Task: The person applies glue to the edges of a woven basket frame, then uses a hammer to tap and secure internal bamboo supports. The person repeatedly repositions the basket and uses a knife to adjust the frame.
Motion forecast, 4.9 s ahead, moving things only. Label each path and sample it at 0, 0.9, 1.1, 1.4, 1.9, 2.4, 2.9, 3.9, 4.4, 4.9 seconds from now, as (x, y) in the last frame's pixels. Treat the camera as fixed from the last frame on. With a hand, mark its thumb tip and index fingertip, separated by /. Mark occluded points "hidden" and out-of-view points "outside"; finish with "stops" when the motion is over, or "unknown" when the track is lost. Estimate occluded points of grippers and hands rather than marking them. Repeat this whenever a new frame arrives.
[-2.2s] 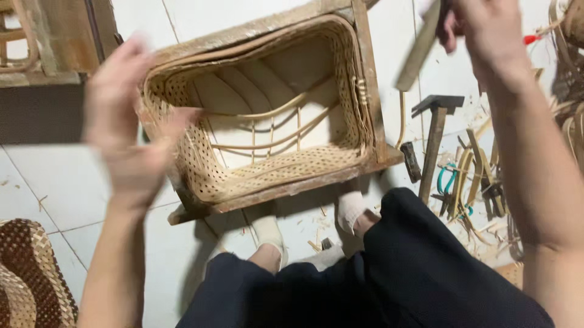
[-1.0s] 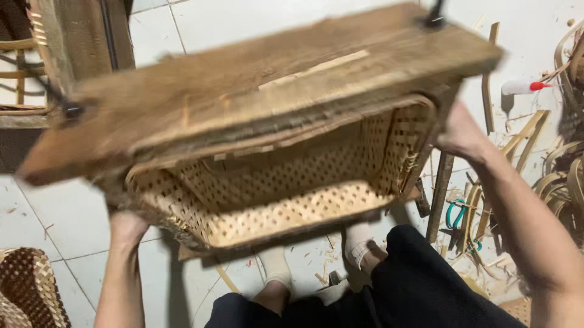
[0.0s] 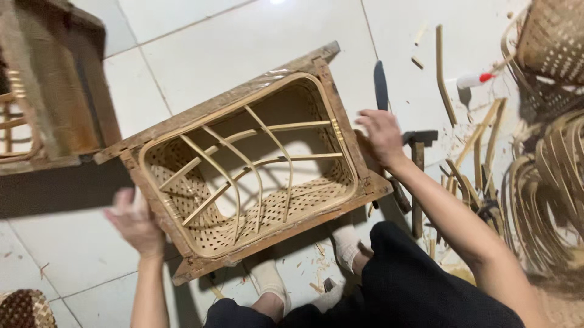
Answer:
woven basket in wooden frame: (248, 166) (248, 166) (248, 166) (248, 166) (248, 166) (248, 166) (248, 166) (257, 166) (273, 150) (270, 155)
bent bamboo support strip: hidden (406, 120) (319, 149) (311, 150) (314, 146) (314, 146) (309, 144) (321, 132) stops
left hand: (141, 203)/(133, 193) (265, 85)/(267, 80) (265, 87)/(268, 80) (264, 90)/(267, 78) (265, 86)/(264, 83) (265, 85)/(263, 82) (263, 108)/(251, 82) (199, 244)/(174, 216) (137, 234)/(149, 237) (209, 234)/(183, 204)
right hand: (358, 130)/(360, 120) (424, 39)/(410, 33) (309, 69)/(298, 68) (286, 79)/(284, 83) (284, 91)/(291, 93) (290, 94)/(290, 92) (277, 95)/(285, 92) (495, 108)/(493, 102) (484, 92)/(476, 85) (443, 93)/(435, 89)

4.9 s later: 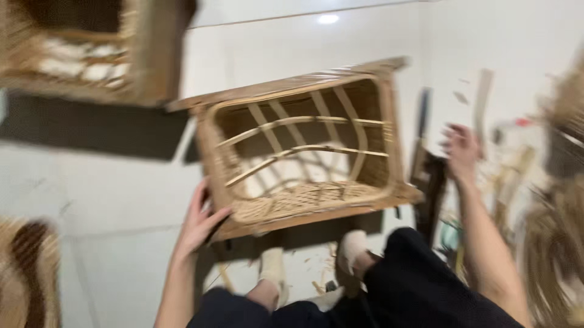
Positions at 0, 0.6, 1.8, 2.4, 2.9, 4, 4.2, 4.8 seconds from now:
woven basket in wooden frame: (299, 150) (308, 136) (308, 131) (307, 134) (292, 148) stops
hammer: (433, 191) (438, 183) (271, 201) (288, 198) (477, 183) (451, 200) stops
glue bottle with red cap: (513, 123) (513, 123) (513, 123) (513, 123) (513, 123) (509, 115) (477, 104) (391, 122)
left hand: (229, 209)/(211, 177) (233, 181)/(216, 159) (235, 153)/(220, 140) (239, 182)/(218, 154) (232, 161)/(210, 148) (299, 216)/(303, 204) (262, 198)/(258, 181) (262, 200)/(262, 188)
right hand: (460, 130)/(454, 125) (435, 181)/(453, 175) (297, 184)/(264, 178) (324, 185)/(289, 182) (457, 187)/(479, 181) (492, 108)/(506, 108) (458, 116)/(468, 106) (385, 132)/(399, 113)

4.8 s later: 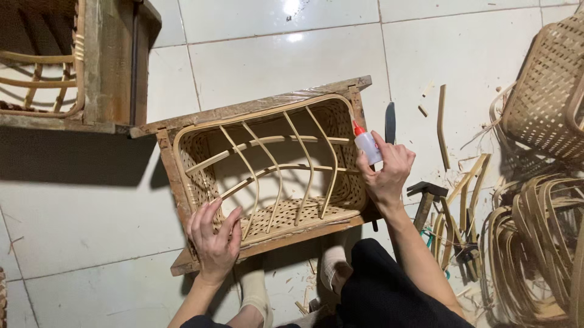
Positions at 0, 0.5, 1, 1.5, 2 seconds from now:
glue bottle with red cap: (367, 146) (365, 143) (366, 149) (369, 159) (377, 177)
right hand: (361, 152)/(373, 134) (362, 148)/(373, 133) (361, 153)/(373, 140) (364, 164)/(376, 149) (372, 182)/(383, 166)

